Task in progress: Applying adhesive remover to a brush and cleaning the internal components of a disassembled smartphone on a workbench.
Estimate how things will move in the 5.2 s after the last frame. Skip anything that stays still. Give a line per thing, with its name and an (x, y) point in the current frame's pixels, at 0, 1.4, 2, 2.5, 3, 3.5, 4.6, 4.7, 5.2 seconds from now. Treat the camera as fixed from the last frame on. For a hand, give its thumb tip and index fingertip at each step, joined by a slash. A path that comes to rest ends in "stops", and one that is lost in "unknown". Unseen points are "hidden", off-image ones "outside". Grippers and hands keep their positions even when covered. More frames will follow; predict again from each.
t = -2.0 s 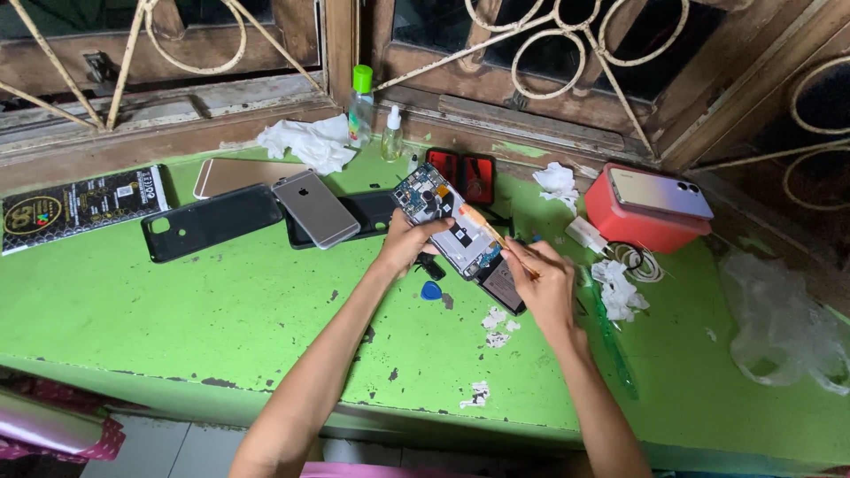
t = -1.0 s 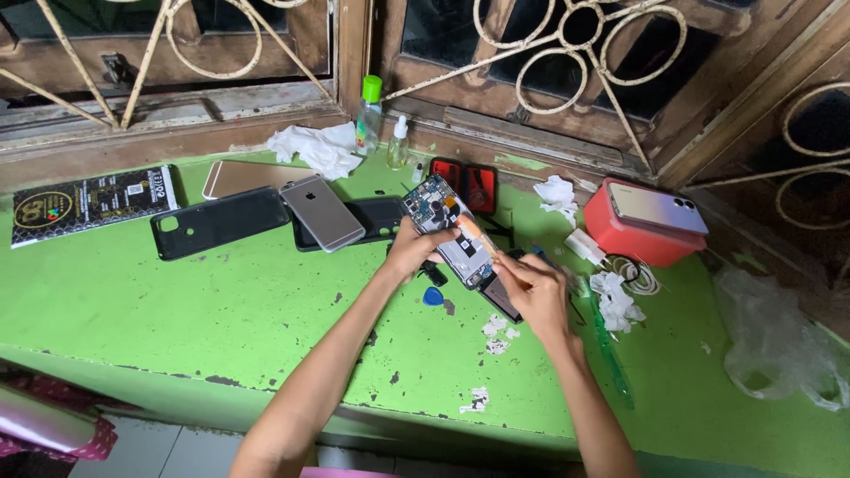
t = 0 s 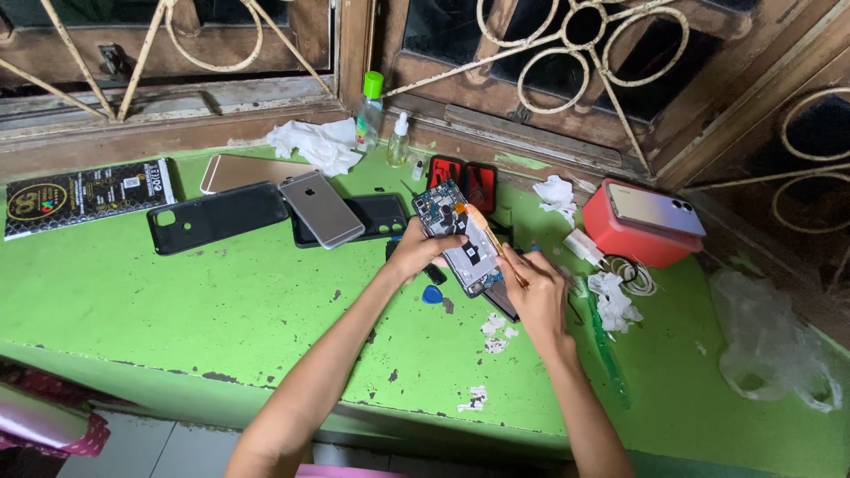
disassembled smartphone with exposed circuit board: (458, 238) (456, 234) (450, 226) (446, 221) (442, 218) (435, 215) (440, 235) stops
orange toothbrush: (495, 243) (495, 245) (492, 244) (493, 247) (492, 248) (491, 250) (491, 271) (492, 273) (483, 278)
left hand: (466, 238)/(462, 224) (462, 234)/(457, 218) (455, 229)/(448, 218) (454, 225)/(446, 216) (446, 220)/(440, 216) (442, 216)/(437, 211) (421, 231)/(420, 226) stops
right hand: (499, 264)/(502, 251) (494, 264)/(497, 251) (497, 266)/(499, 253) (498, 267)/(498, 254) (496, 269)/(496, 256) (497, 272)/(495, 260) (504, 275)/(495, 267) (505, 278)/(494, 273) (495, 281)/(484, 275)

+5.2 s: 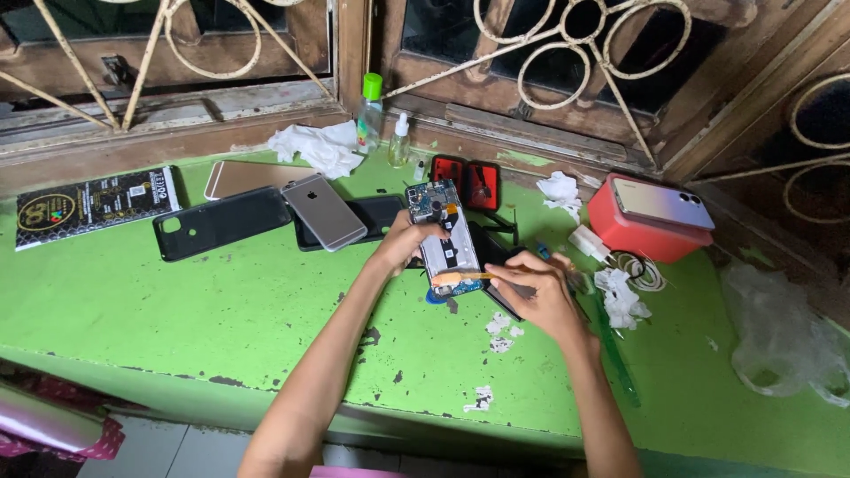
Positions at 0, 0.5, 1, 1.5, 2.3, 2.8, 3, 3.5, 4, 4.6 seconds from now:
disassembled smartphone with exposed circuit board: (444, 239) (437, 229) (428, 211) (429, 210) (437, 215) (443, 218) (442, 216) (448, 214) stops
orange toothbrush: (483, 276) (487, 268) (484, 256) (476, 259) (475, 257) (474, 260) (473, 260) (473, 254) (472, 250) (469, 245)
left hand: (426, 232)/(424, 225) (437, 226)/(433, 223) (434, 208)/(430, 209) (429, 208)/(425, 209) (438, 213)/(434, 212) (449, 218)/(444, 216) (442, 213)/(439, 214) (399, 178)/(437, 190) (395, 178)/(436, 189) (402, 182)/(439, 191)
right hand: (496, 279)/(485, 273) (497, 275)/(488, 265) (495, 274)/(488, 260) (489, 278)/(482, 265) (485, 278)/(480, 264) (484, 279)/(477, 266) (481, 279)/(475, 265) (481, 275)/(479, 261) (479, 271)/(479, 258) (477, 267)/(478, 252)

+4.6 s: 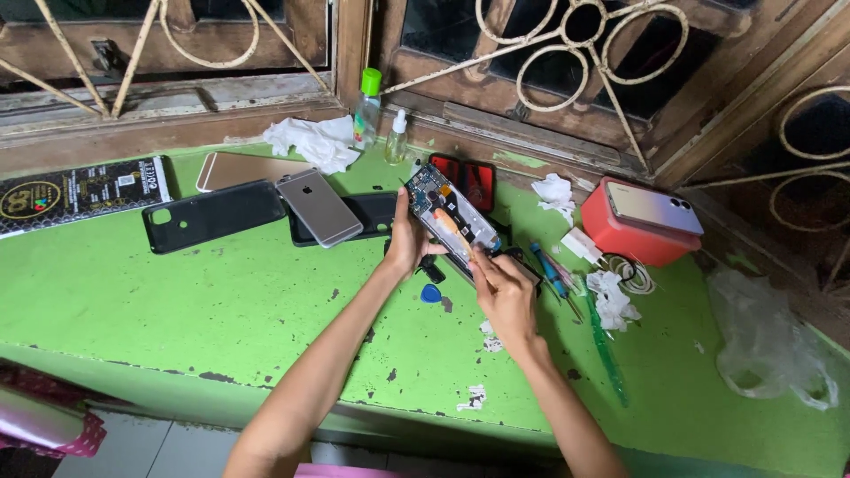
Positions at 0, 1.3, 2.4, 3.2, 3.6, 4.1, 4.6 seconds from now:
disassembled smartphone with exposed circuit board: (452, 215) (452, 219) (452, 247) (452, 247) (456, 254) stops
orange toothbrush: (466, 246) (461, 244) (502, 230) (489, 234) (491, 229) stops
left hand: (401, 180)/(438, 191) (404, 178)/(441, 193) (472, 242)/(463, 224) (471, 239)/(464, 224) (474, 247)/(468, 227) (473, 251)/(468, 231) (478, 251)/(467, 237)
right hand: (473, 268)/(475, 253) (467, 265)/(467, 254) (516, 254)/(512, 232) (500, 260)/(498, 241) (498, 256)/(498, 237) (509, 256)/(507, 237) (500, 256)/(499, 238)

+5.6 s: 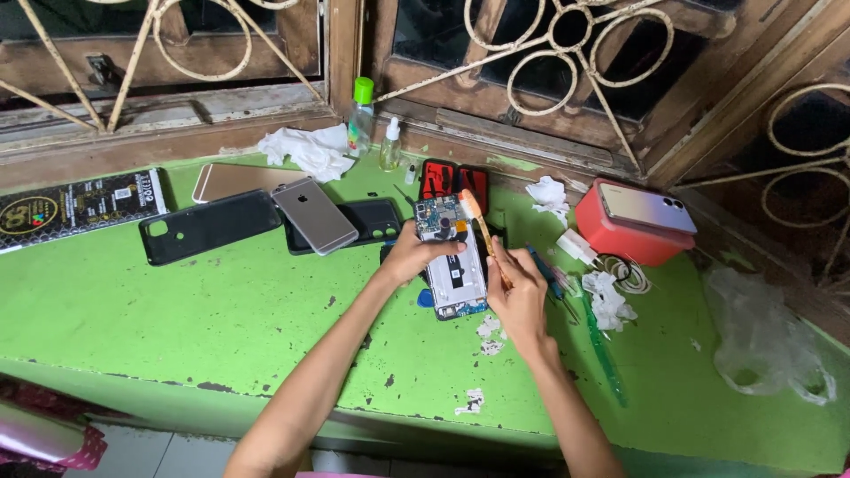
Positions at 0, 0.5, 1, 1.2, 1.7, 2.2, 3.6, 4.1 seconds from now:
disassembled smartphone with exposed circuit board: (452, 256) (453, 264) (451, 264) (454, 265) (449, 266) (450, 277) (460, 266) (462, 271)
orange toothbrush: (486, 235) (515, 230) (525, 230) (527, 230) (518, 228) (510, 231) (509, 228) (495, 231)
left hand: (470, 249)/(461, 233) (464, 258)/(450, 223) (469, 265)/(465, 221) (471, 271)/(470, 224) (468, 272)/(467, 216) (469, 284)/(474, 225) (478, 263)/(469, 215) (479, 266)/(473, 226)
right hand: (491, 262)/(492, 241) (519, 255)/(545, 222) (536, 244)/(533, 232) (538, 244)/(534, 232) (531, 244)/(523, 232) (524, 246)/(516, 236) (526, 245)/(518, 236) (510, 244)/(502, 231)

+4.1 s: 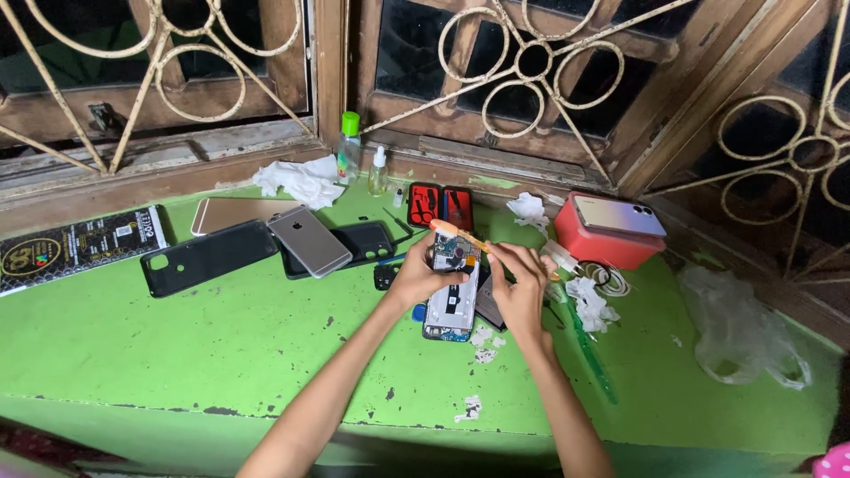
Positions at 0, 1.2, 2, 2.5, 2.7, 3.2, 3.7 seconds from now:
disassembled smartphone with exposed circuit board: (452, 284) (447, 307) (446, 311) (447, 305) (450, 281) (437, 251) (435, 239)
orange toothbrush: (479, 244) (489, 219) (474, 230) (473, 230) (508, 193) (454, 259) (447, 271)
left hand: (468, 278)/(459, 241) (467, 314)/(477, 270) (467, 319)/(474, 283) (466, 311)/(471, 270) (463, 267)/(454, 242) (402, 220)/(410, 223) (396, 219)/(405, 219)
right hand: (495, 255)/(486, 243) (479, 218)/(489, 218) (464, 223)/(478, 224) (465, 216)/(479, 217) (514, 195)/(515, 232) (467, 274)/(460, 261) (450, 286)/(445, 277)

